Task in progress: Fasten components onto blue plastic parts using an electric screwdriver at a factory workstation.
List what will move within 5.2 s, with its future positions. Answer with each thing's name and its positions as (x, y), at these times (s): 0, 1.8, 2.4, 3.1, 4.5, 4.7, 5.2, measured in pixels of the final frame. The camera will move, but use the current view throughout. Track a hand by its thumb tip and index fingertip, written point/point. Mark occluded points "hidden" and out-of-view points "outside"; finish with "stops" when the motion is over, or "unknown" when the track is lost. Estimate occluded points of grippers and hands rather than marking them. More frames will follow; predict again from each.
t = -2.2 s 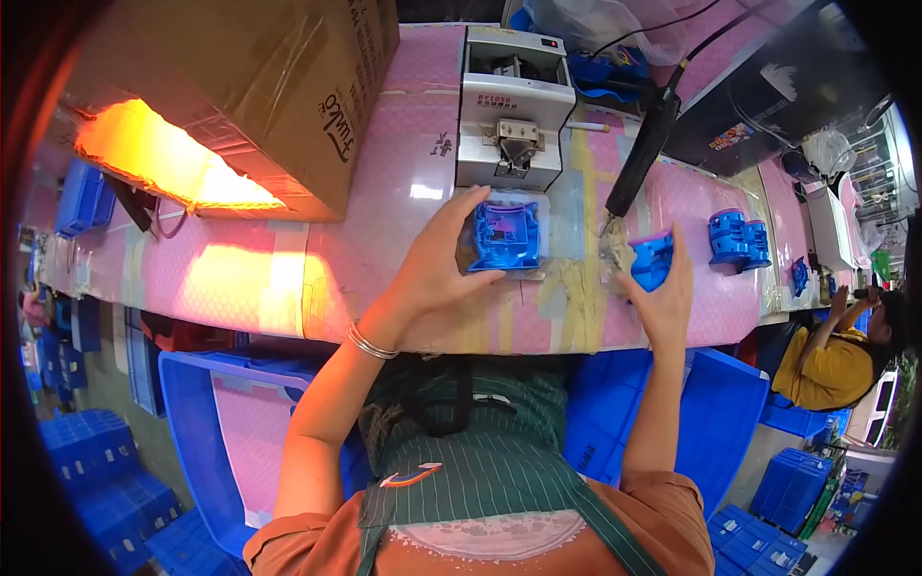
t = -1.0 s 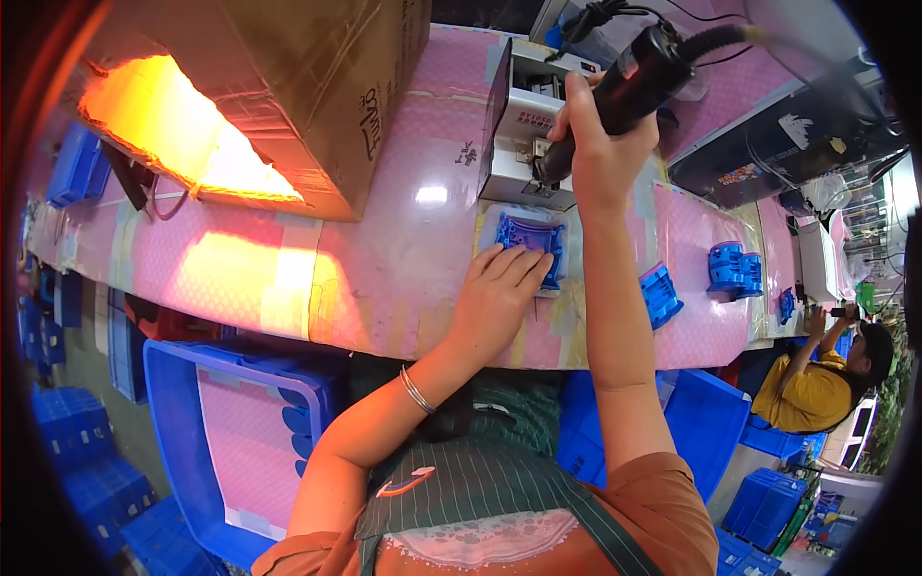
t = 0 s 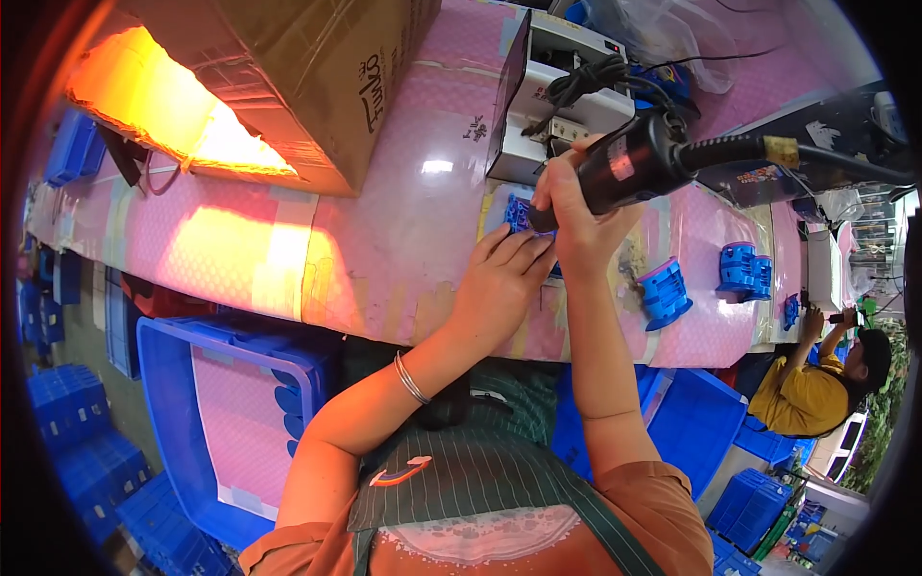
black electric screwdriver: (612, 170) (600, 134) (684, 149) stops
blue toy front shell: (527, 230) (525, 229) (524, 239) (523, 252) (228, 373) (262, 361) hidden
blue toy back shell: (663, 294) (663, 294) (663, 294) (544, 229) (205, 385) (243, 367) hidden
blue toy front shell: hidden hidden hidden (717, 255) (717, 255) (717, 255) (722, 227)
blue toy back shell: hidden hidden hidden (720, 241) (720, 241) (720, 241) (727, 221)
right hand: (558, 160)/(577, 143) (548, 114)/(562, 115) (656, 189)/(685, 146) (530, 269)/(566, 174) (560, 267)/(573, 197) (607, 235)/(615, 188) (706, 219)/(737, 203)

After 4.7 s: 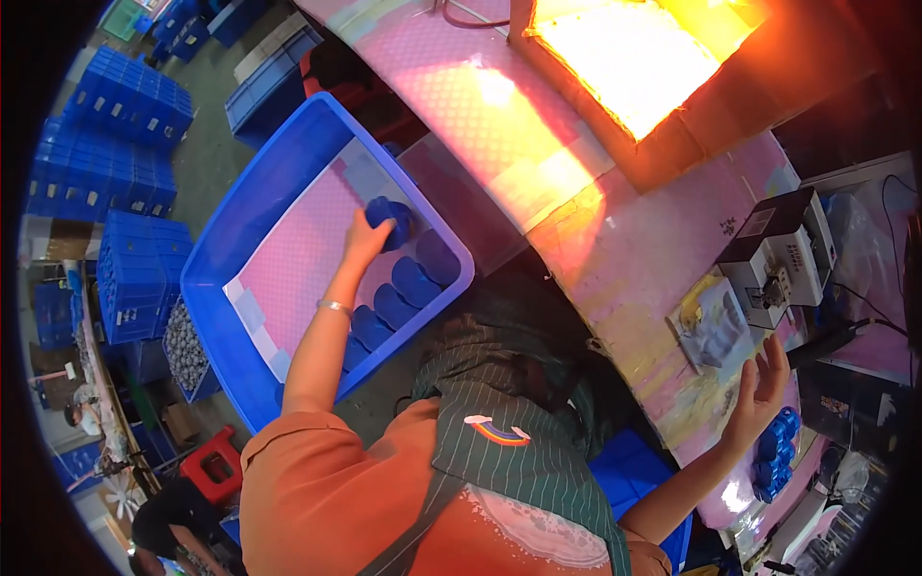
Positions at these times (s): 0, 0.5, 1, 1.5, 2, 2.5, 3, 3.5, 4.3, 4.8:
black electric screwdriver: (821, 346) (821, 346) (821, 346) (821, 346) (821, 346) (821, 346) (821, 346) (816, 346) (852, 354) (822, 392)
blue toy front shell: (779, 433) (782, 427) (752, 430) (744, 416) (737, 406) (738, 383) (718, 333) (715, 331) (715, 332) (728, 329)
blue toy back shell: (787, 426) (790, 424) (763, 429) (758, 420) (752, 414) (757, 391) (743, 429) (753, 435) stops
left hand: (394, 217)/(375, 212) (408, 151)/(399, 143) (595, 51)/(596, 47) (686, 256)/(689, 250) (700, 310)/(704, 310) (697, 344)/(739, 333) (678, 338)/(733, 299) (686, 354)/(713, 344) (688, 348)/(711, 342) (701, 342)/(721, 326)
right hand: (750, 365)/(774, 340) (778, 413)/(803, 418) (742, 426)/(783, 423) (729, 417)/(777, 412) (719, 410)/(772, 399) (722, 378)/(777, 372) (719, 423)/(765, 422) (804, 326)/(815, 335) (845, 319)/(852, 315) (806, 362)/(816, 355)

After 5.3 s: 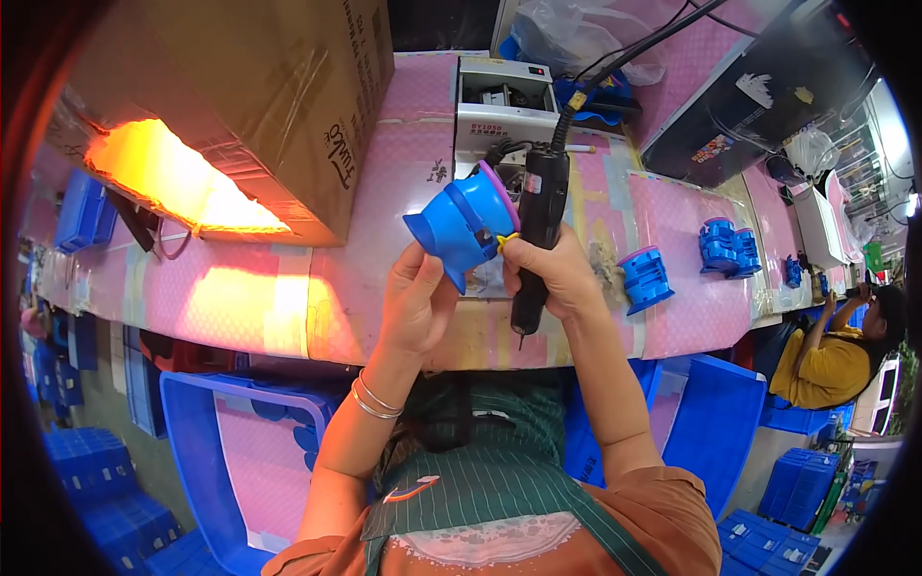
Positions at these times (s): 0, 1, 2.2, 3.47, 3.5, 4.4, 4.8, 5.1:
black electric screwdriver: (539, 230) (597, 109) (541, 166) (515, 137) (515, 138) (611, 138) (624, 149) (624, 149)
blue toy front shell: (464, 226) (502, 254) stops
blue toy back shell: (644, 279) (644, 279) (644, 279) (644, 279) (644, 279) (644, 279) (644, 279) (603, 269)
left hand: (428, 254)/(449, 220) (505, 291)/(515, 263) (504, 289)/(516, 264) (506, 289)/(516, 263) (507, 289)/(517, 263) (505, 289)/(515, 263) (503, 291)/(512, 263) (495, 287)/(504, 265)
right hand: (501, 243)/(507, 225) (557, 91)/(571, 85) (492, 177)/(508, 160) (467, 138)/(486, 128) (466, 141)/(485, 131) (579, 119)/(596, 118) (641, 283)/(647, 210) (589, 311)/(616, 230)

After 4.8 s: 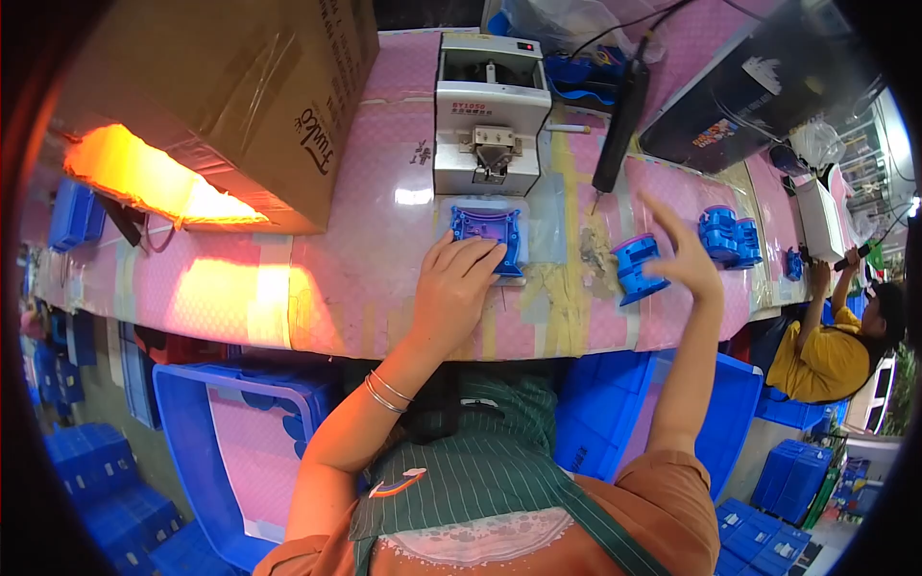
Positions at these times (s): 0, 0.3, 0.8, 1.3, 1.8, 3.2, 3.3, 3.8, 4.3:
blue toy front shell: (486, 238) (487, 239) (474, 261) (487, 256) (344, 331) hidden hidden hidden hidden
blue toy back shell: (638, 269) (597, 257) (480, 233) (486, 231) (317, 330) hidden hidden hidden hidden
blue toy front shell: hidden (715, 246) (715, 246) (715, 246) (715, 246) (660, 229) (680, 246) (666, 237) (635, 246)
blue toy back shell: hidden (719, 232) (719, 232) (719, 232) (719, 232) (659, 219) (681, 236) (667, 230) (631, 240)
left hand: (491, 278)/(500, 249) (482, 274)/(491, 251) (445, 270)/(450, 249) (471, 283)/(487, 251) (343, 371)/(303, 323) (250, 107)/(251, 101) (263, 136)/(264, 128) (216, 120)/(217, 111) (309, 249)/(301, 236)
right hand: (637, 272)/(646, 195) (581, 300)/(611, 215) (485, 273)/(489, 184) (494, 270)/(492, 184) (450, 366)/(416, 262) (654, 242)/(683, 198) (661, 245)/(696, 208) (658, 244)/(689, 202) (632, 256)/(660, 206)

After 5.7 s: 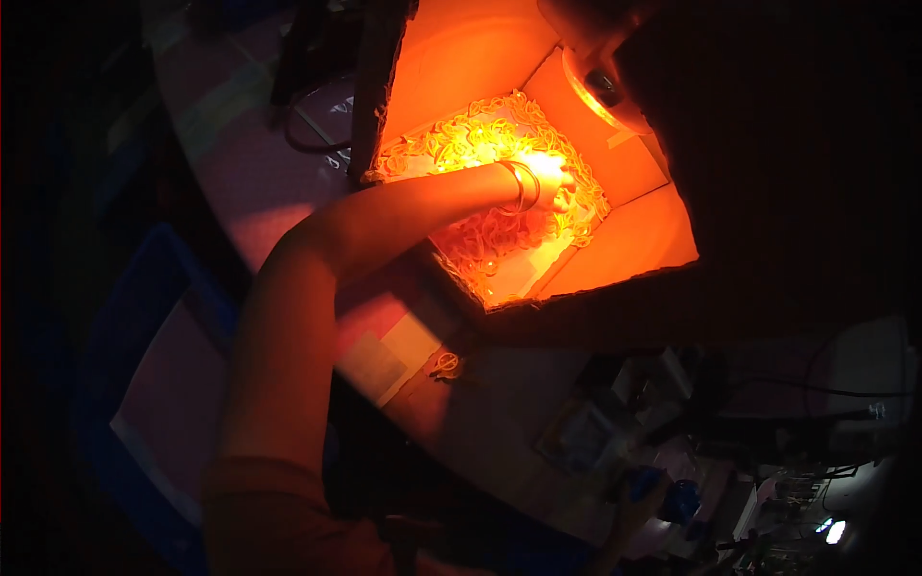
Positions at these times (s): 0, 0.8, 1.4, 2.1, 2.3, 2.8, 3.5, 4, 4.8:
black electric screwdriver: (689, 420) (689, 420) (689, 420) (689, 420) (689, 420) (689, 420) (687, 404) (719, 406) (682, 413)
blue toy front shell: (643, 485) (627, 485) (627, 485) (632, 487) (631, 480) (593, 446) (582, 436) stops
blue toy back shell: (650, 481) (660, 492) (637, 514) (644, 522) stops
left hand: (563, 209)/(569, 186) (471, 243)/(471, 231) (468, 401)/(470, 391) (488, 390)/(489, 383) (565, 423)/(569, 420) (567, 415)/(585, 412) (560, 458)/(585, 446) stops
right hand: (624, 482)/(665, 470) (645, 489)/(676, 474) (624, 510)/(658, 498) (613, 503)/(635, 490) (609, 497)/(632, 483) (577, 467)/(603, 451) (682, 392)/(686, 395) (715, 380)/(723, 379) (650, 391)/(664, 383)

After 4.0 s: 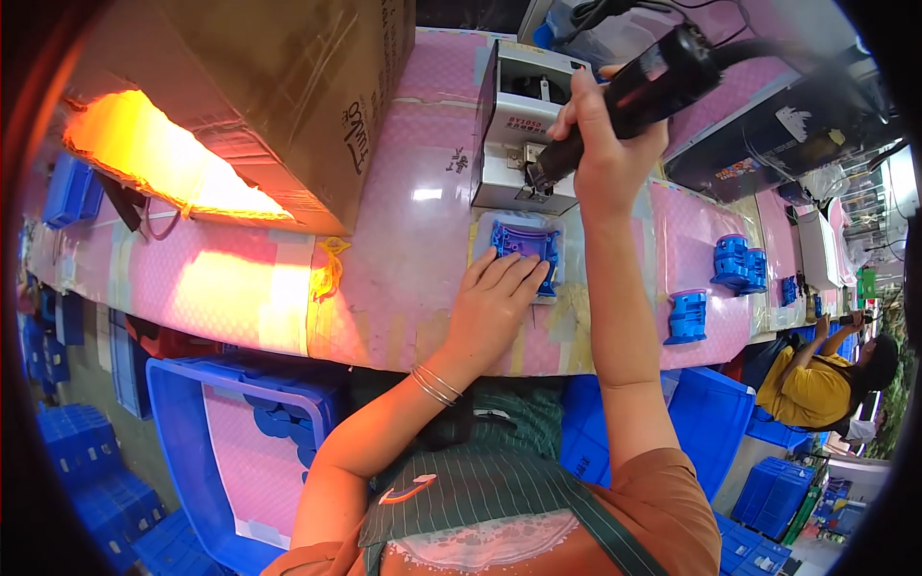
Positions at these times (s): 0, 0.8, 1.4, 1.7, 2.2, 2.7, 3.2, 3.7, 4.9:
black electric screwdriver: (622, 107) (568, 149) (645, 122) (610, 106) (593, 164) (593, 184) (657, 166) stops
blue toy front shell: (526, 256) (517, 254) (526, 255) (524, 256) (521, 254) (514, 249) (520, 253) (518, 254) (508, 280)
blue toy back shell: (687, 317) (687, 317) (687, 317) (687, 317) (687, 317) (687, 317) (687, 317) (685, 321) (458, 308)
left hand: (527, 296)/(541, 265) (525, 298)/(537, 268) (526, 295)/(541, 264) (526, 293)/(542, 263) (524, 293)/(539, 263) (521, 294)/(537, 265) (520, 292)/(538, 263) (516, 294)/(536, 265) (496, 315)/(512, 276)
right hand: (579, 81)/(601, 75) (503, 155)/(524, 134) (596, 91)/(611, 89) (564, 86)/(584, 83) (537, 155)/(557, 139) (530, 179)/(556, 162) (632, 151)/(649, 144) (664, 351)/(691, 286) (519, 313)/(521, 227)

